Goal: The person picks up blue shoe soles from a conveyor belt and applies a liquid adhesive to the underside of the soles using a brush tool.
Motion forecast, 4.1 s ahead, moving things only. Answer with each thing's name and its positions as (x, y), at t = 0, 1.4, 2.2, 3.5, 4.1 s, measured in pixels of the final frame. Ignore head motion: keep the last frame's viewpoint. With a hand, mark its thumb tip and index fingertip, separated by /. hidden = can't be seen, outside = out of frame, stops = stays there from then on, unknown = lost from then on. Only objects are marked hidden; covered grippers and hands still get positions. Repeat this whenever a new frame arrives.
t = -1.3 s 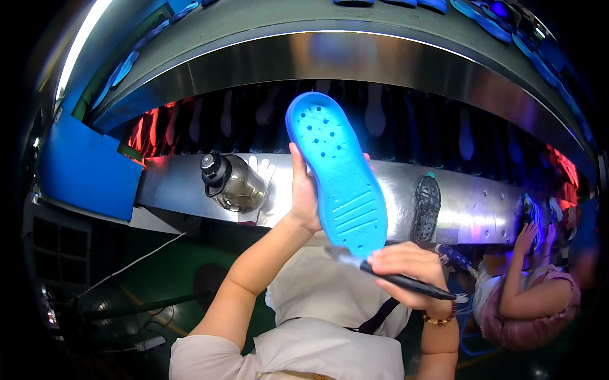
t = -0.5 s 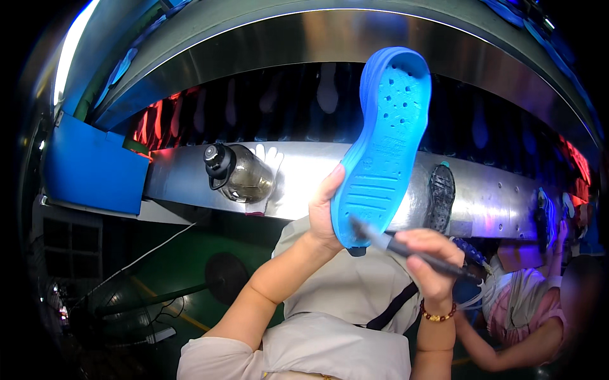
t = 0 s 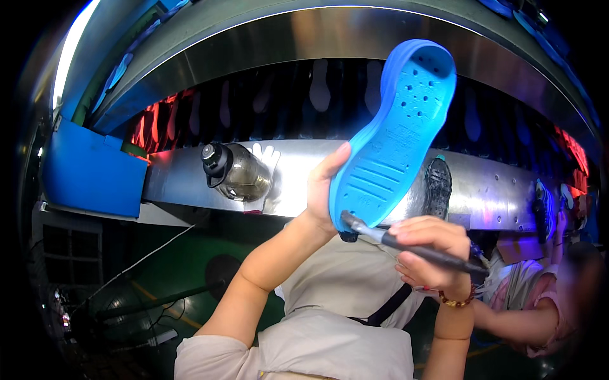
black-handled glue brush: (411, 245) (426, 242) (401, 246) (474, 221) (446, 222)
blue shoe sole: (395, 141) (387, 199) (368, 186) (127, 62) (127, 62)
blue shoe sole: outside outside outside outside (353, 198)
left hand: (341, 146)/(386, 146) (362, 184)/(383, 191) (336, 177)/(366, 180) outside (321, 184)/(367, 191)
right hand: (398, 259)/(398, 244) (422, 247)/(414, 231) (403, 248)/(400, 233) (476, 227)/(477, 213) (440, 220)/(439, 205)

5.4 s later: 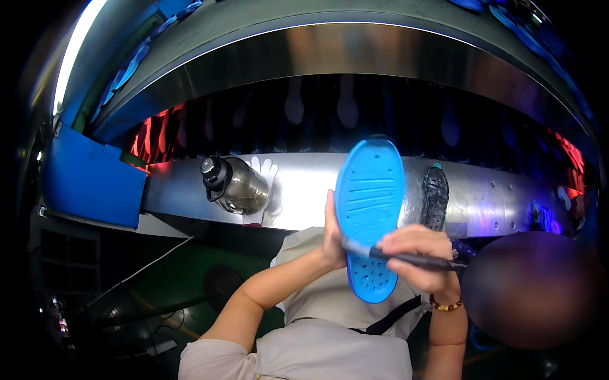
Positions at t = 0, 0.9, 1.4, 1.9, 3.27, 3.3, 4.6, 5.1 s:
black-handled glue brush: (402, 256) (400, 274) (411, 271) (409, 283) (386, 263) (382, 274) (385, 272) (395, 269)
blue shoe sole: (370, 218) (329, 169) (408, 182) (382, 241) (353, 198) (348, 195) (367, 146) (399, 149)
left hand: (323, 190)/(381, 196) (269, 158)/(354, 148) (354, 189)/(386, 187) (371, 224)/(381, 234) (307, 165)/(365, 163) (301, 164)/(359, 161) (311, 179)/(350, 163) (333, 159)/(377, 157)
right hand: (395, 262)/(391, 247) (402, 274)/(399, 258) (406, 268)/(405, 251) (409, 288)/(399, 280) (380, 255)/(380, 247) (376, 266)/(375, 259) (376, 277)/(377, 261) (388, 279)/(389, 266)

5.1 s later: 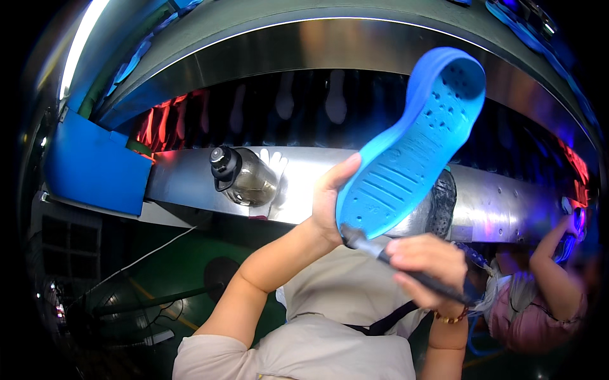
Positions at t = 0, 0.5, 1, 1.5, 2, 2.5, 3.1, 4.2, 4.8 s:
black-handled glue brush: (404, 266) (421, 270) (437, 276) (420, 225) (432, 193) (426, 245) (448, 220) (454, 227) (409, 197)
blue shoe sole: (414, 147) (407, 225) (385, 229) (399, 208) (386, 197) (349, 182) (139, 53) stops
blue shoe sole: hidden hidden hidden hidden hidden outside outside (304, 174) (383, 213)
left hand: (348, 153)/(392, 154) (391, 195)/(403, 214) (372, 208)/(381, 222) (377, 202)/(390, 203) (360, 194)/(375, 193) (300, 190)/(334, 185) outside (292, 175)/(325, 158) (354, 195)/(392, 198)
right hand: (397, 276)/(399, 263) (409, 281)/(401, 273) (431, 276)/(423, 267) (401, 221)/(399, 226) (429, 177)/(419, 188) (435, 236)/(423, 225) (459, 222)/(451, 213) (455, 230)/(455, 215) (400, 196)/(402, 184)

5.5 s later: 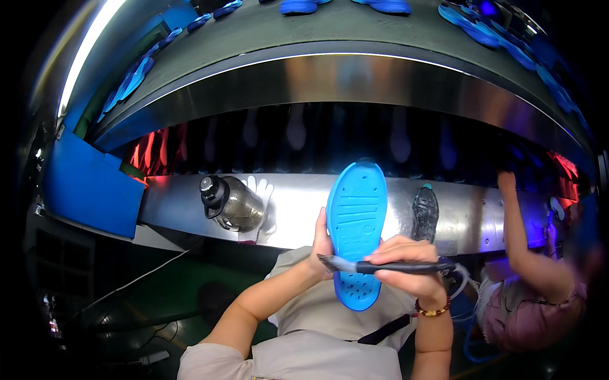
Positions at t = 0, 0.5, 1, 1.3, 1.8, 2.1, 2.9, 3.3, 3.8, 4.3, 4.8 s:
black-handled glue brush: (385, 267) (393, 271) (405, 261) (397, 263) (391, 276) (401, 281) (417, 283) (375, 286) (395, 275) (383, 264) (389, 259)
blue shoe sole: (357, 235) (344, 204) (332, 187) (342, 183) (395, 228) (382, 250) (333, 223) (339, 223) (317, 216) (344, 185) (353, 172)
left hand: (320, 207)/(373, 212) (292, 190)/(368, 192) (274, 173)/(355, 169) (290, 168)/(362, 168) (351, 218)/(380, 220) (361, 237)/(374, 245) (288, 189)/(326, 197) (299, 196)/(352, 197) (273, 185)/(336, 183) (299, 202)/(345, 189) (301, 191)/(342, 180)
right hand: (383, 266)/(378, 253) (388, 279)/(386, 266) (394, 279)/(393, 263) (399, 274)/(396, 259) (385, 289)/(379, 275) (398, 291)/(390, 279) (409, 289)/(408, 273) (368, 281)/(364, 273) (380, 281)/(377, 267) (376, 279)/(375, 262) (377, 271)/(373, 257)

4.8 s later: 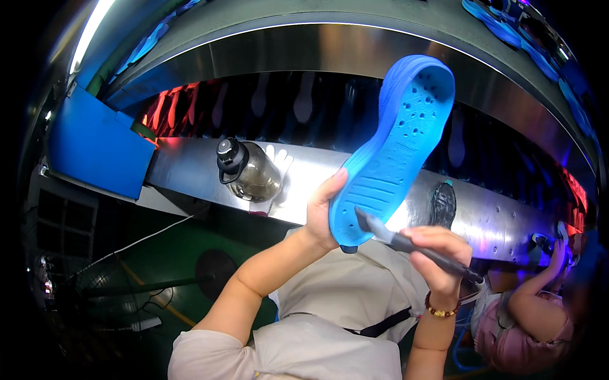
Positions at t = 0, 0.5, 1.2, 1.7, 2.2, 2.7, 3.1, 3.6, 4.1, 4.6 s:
black-handled glue brush: (417, 249) (410, 274) (427, 266) (444, 217) (459, 176) (454, 125) (454, 130) (456, 158) (443, 230) (412, 206)
blue shoe sole: (394, 152) (403, 211) (382, 229) (388, 205) (162, 20) (159, 33) stops
blue shoe sole: hidden hidden hidden outside outside outside outside (316, 4) (374, 209) (388, 225)
left hand: (336, 164)/(378, 159) (368, 186)/(391, 200) (366, 215)/(368, 223) (358, 189)/(380, 196) (146, 68)/(171, 42) outside outside (275, 43)/(275, 31) (355, 192)/(382, 204) (357, 197)/(400, 209)
right hand: (403, 259)/(402, 244) (394, 280)/(389, 267) (418, 271)/(412, 259) (438, 217)/(437, 206) (452, 171)/(467, 146) (444, 119)/(480, 92) (445, 121)/(479, 96) (451, 153)/(466, 125) (439, 234)/(440, 218) (403, 203)/(406, 192)

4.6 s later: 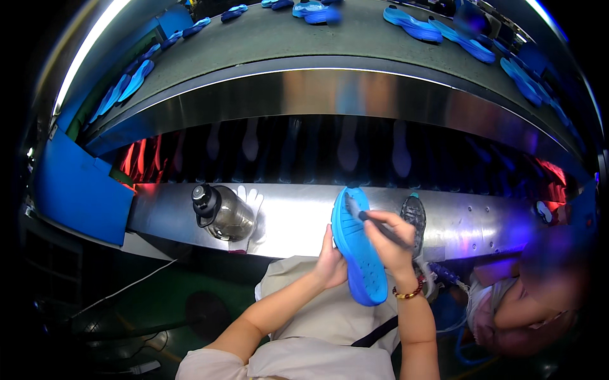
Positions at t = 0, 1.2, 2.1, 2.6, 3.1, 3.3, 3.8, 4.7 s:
black-handled glue brush: (377, 225) (386, 278) (383, 260) (392, 300) (401, 285) (402, 267) (372, 277) (385, 266)
blue shoe sole: (359, 246) (333, 212) (355, 177) (377, 240) (358, 252) (353, 243) (337, 240) (327, 191)
left hand: (326, 225)/(369, 229) (282, 197)/(352, 196) (296, 200)/(357, 193) (343, 228)/(368, 236) (332, 235)/(348, 242) (314, 224)/(335, 233) (296, 198)/(351, 205) (287, 182)/(334, 176)
right hand: (368, 224)/(370, 214) (375, 284)/(370, 274) (380, 274)/(378, 257) (380, 304)/(373, 293) (396, 293)/(391, 283) (394, 282)/(389, 271) (360, 291)/(358, 283) (376, 279)/(375, 264)

